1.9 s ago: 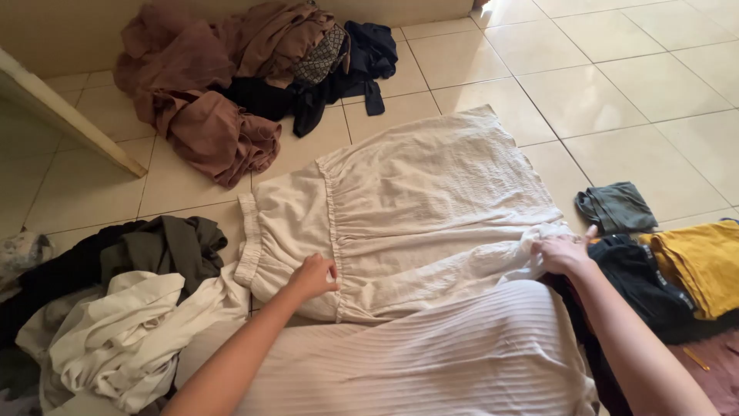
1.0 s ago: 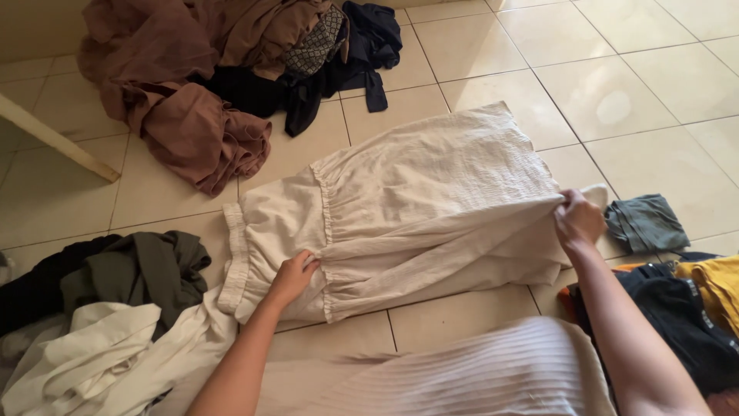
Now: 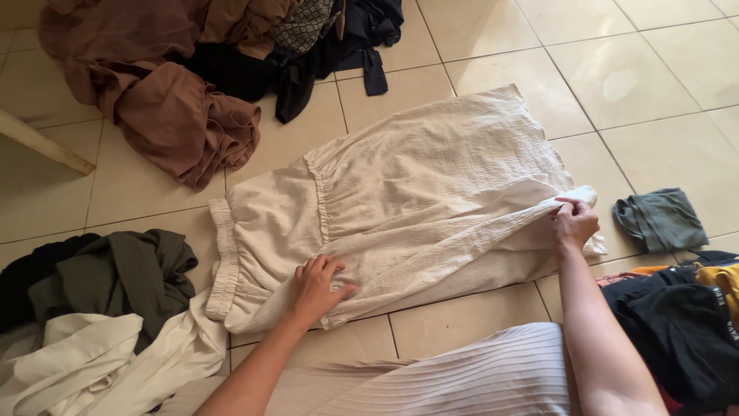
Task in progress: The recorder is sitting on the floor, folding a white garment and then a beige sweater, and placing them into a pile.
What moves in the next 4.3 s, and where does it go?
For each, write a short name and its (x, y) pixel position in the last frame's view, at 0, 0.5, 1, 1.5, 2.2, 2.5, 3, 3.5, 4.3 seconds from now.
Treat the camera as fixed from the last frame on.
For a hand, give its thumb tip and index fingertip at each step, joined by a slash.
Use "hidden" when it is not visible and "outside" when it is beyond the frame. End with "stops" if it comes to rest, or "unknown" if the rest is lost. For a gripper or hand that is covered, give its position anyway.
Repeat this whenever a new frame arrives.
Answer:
left hand: (355, 290)/(342, 269) (334, 264)/(330, 264) (345, 275)/(331, 266) (339, 301)/(335, 292) (324, 309)/(310, 288) (334, 298)/(325, 284) (336, 272)/(329, 261) (305, 307)/(299, 292) (235, 312)/(234, 302)
right hand: (568, 202)/(558, 196) (551, 184)/(568, 167) (526, 206)/(543, 189) (556, 215)/(569, 215) (556, 222)/(584, 216) (516, 221)/(522, 188) (537, 186)/(540, 180) (527, 181)/(524, 172) (520, 184)/(524, 173)

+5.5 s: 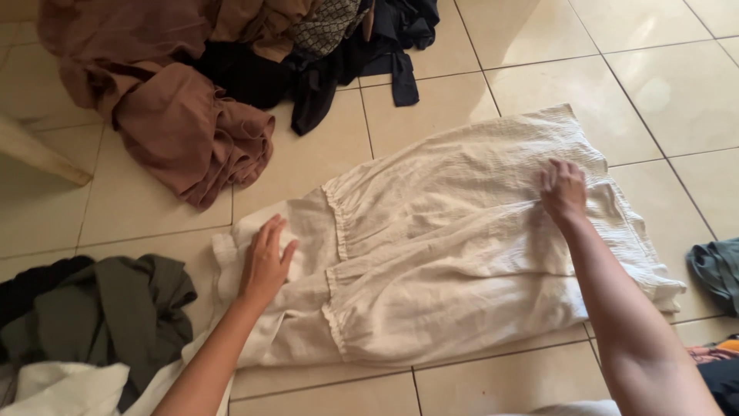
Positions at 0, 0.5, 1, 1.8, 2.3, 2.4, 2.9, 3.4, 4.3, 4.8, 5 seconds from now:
white tiered skirt: (433, 248) (426, 240) (425, 250) (443, 292) (439, 301) (438, 299) (440, 304) (440, 295) (415, 298) (420, 302) (418, 304)
left hand: (296, 242)/(284, 221) (286, 224)/(281, 203) (279, 228)/(276, 218) (264, 301)/(270, 290) (264, 320)/(262, 302) (256, 319)/(240, 297) (228, 309)/(224, 304) (246, 345)/(261, 314) (225, 330)/(223, 314) (289, 357)/(248, 307) (290, 335)/(250, 301)
right hand: (541, 172)/(551, 159) (515, 154)/(517, 110) (546, 147)/(535, 142) (619, 280)/(627, 266) (590, 312)/(624, 290) (596, 315)/(641, 291) (625, 312)/(628, 309) (596, 309)/(626, 290) (614, 304)/(618, 281) (596, 282)/(605, 284) (647, 278)/(646, 285)

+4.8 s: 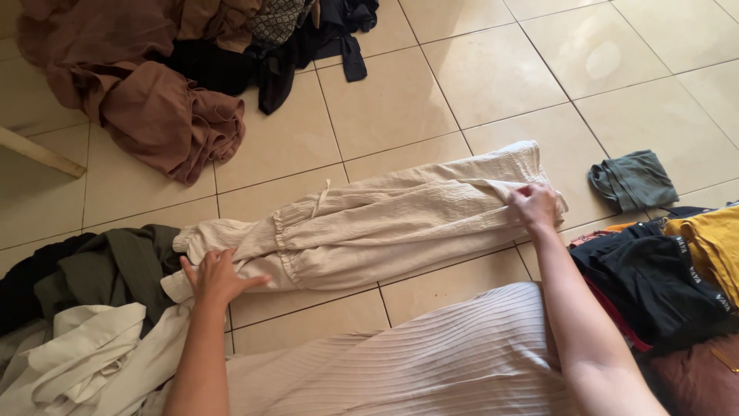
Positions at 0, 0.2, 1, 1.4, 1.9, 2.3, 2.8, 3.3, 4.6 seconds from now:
white tiered skirt: (372, 226) (370, 227) (376, 227) (385, 229) (372, 233) (364, 232) (404, 221) (414, 217) (435, 215)
left hand: (269, 281)/(231, 248) (269, 263)/(232, 244) (200, 250)/(164, 266) (196, 248)/(165, 269) (202, 244)/(196, 253) (236, 232)/(228, 230) (323, 221)/(315, 215) (329, 232)/(322, 207) (335, 229)/(313, 234)
right hand: (509, 194)/(517, 195) (542, 183)/(544, 189) (454, 190)/(466, 168) (285, 240)/(291, 217) (255, 244)/(261, 222) (242, 284)/(247, 229) (308, 254)/(308, 242) (371, 225)/(389, 209) (409, 200)/(422, 186)

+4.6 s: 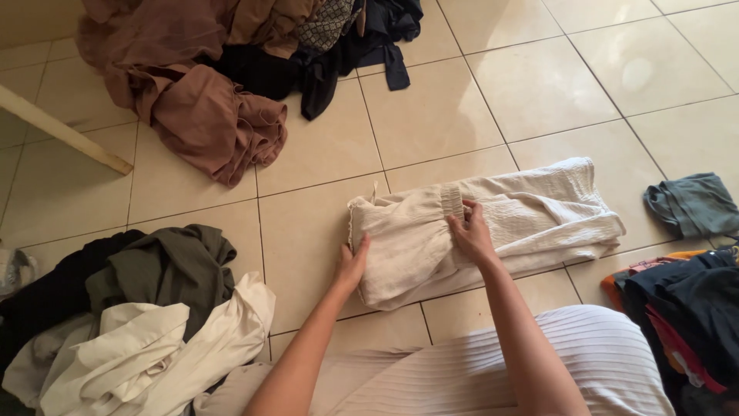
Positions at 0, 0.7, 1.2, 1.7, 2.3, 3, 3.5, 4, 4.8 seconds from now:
white tiered skirt: (476, 231) (484, 222) (491, 233) (482, 248) (418, 254) (424, 259) (424, 261) (428, 259) (448, 261)
left hand: (371, 239)/(347, 244) (379, 215)/(368, 209) (379, 245)/(361, 257) (361, 258)/(341, 262) (315, 264)/(291, 271) (315, 266)/(294, 267) (314, 267)/(296, 264) (314, 267)/(297, 264) (409, 312)/(406, 249)
right hand: (449, 214)/(463, 200) (454, 212)/(471, 204) (463, 214)/(467, 203) (369, 260)/(368, 232) (497, 246)/(487, 231) (508, 238)/(507, 235) (521, 224)/(517, 225) (496, 249)/(502, 244) (632, 184)/(635, 199)

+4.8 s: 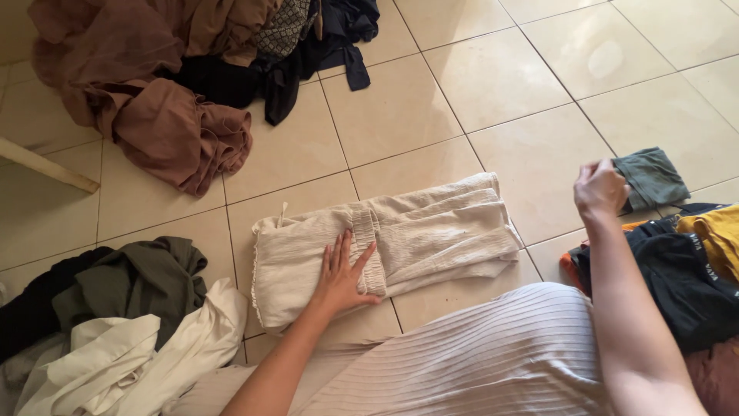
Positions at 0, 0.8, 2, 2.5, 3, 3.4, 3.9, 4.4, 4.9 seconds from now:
white tiered skirt: (381, 246) (381, 246) (399, 223) (419, 204) (435, 211) (433, 233) (436, 253) (431, 263) (425, 272)
left hand: (380, 302)/(373, 240) (336, 262)/(300, 227) (322, 193)/(293, 183) (452, 185)/(428, 172) (379, 222)/(350, 222) (398, 268)/(396, 281) (436, 229)/(428, 202) (400, 250)/(380, 246) (396, 251)/(406, 257)
right hand: (581, 163)/(585, 177) (369, 235)/(370, 208) (518, 190)/(528, 185) (460, 163)/(430, 183) (488, 191)/(483, 192) (453, 200)/(470, 180) (448, 215)/(454, 192) (464, 234)/(502, 242) (452, 239)/(447, 245)

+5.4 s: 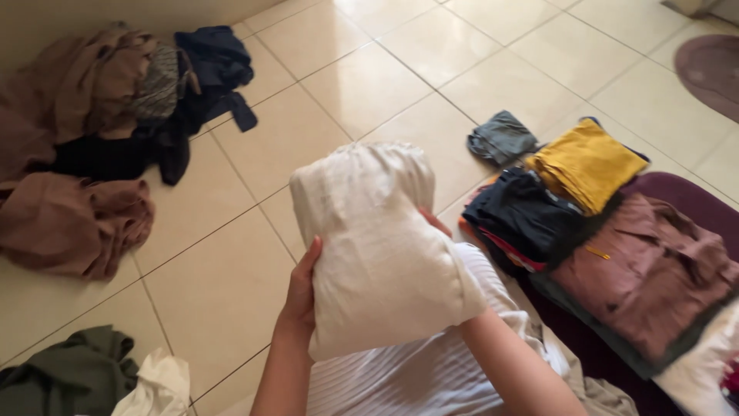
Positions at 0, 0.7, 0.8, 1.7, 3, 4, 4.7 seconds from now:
white tiered skirt: (379, 248) (578, 245) (596, 254) (665, 280) (638, 268) stops
left hand: (317, 239)/(351, 238) (552, 258)/(514, 230) (573, 259)/(535, 231) (627, 265)/(604, 247) (676, 293)/(665, 252) (575, 254)/(550, 221) (144, 378)/(151, 344)
right hand: (411, 227)/(391, 238) (576, 285)/(552, 279) (603, 298)/(579, 291) outside (678, 231)/(700, 215) (616, 242)/(612, 224) (384, 226)/(366, 200)

